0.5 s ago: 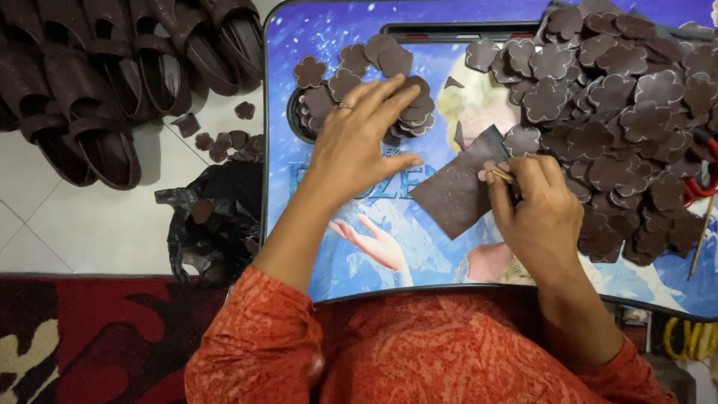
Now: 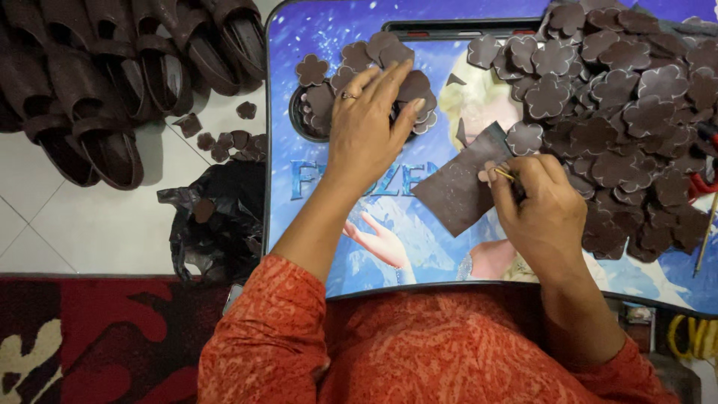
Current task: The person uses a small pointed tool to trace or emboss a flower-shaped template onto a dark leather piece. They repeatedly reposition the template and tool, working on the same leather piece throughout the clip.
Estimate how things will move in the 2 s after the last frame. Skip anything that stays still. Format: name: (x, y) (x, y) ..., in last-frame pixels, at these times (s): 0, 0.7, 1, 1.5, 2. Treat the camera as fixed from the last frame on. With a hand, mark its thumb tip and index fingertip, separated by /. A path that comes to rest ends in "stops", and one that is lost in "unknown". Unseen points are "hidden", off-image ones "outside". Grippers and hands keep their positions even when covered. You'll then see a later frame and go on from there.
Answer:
small tan flower template: (489, 172) (520, 161) (513, 164) (488, 171) (476, 184)
small pointed tracing tool: (505, 174) (546, 174) (545, 172) (519, 154) (503, 169)
small dark brown leather piece: (396, 57) (479, 172) (479, 172) (476, 180) (471, 187)
left hand: (420, 105)/(407, 62) (474, 204)/(470, 144) (471, 203)/(470, 147) (471, 201)/(461, 169) (454, 185)/(456, 170)
right hand: (493, 170)/(508, 171) (534, 159)/(533, 158) (522, 164)/(531, 145) (498, 163)/(494, 155) (484, 176)/(489, 160)

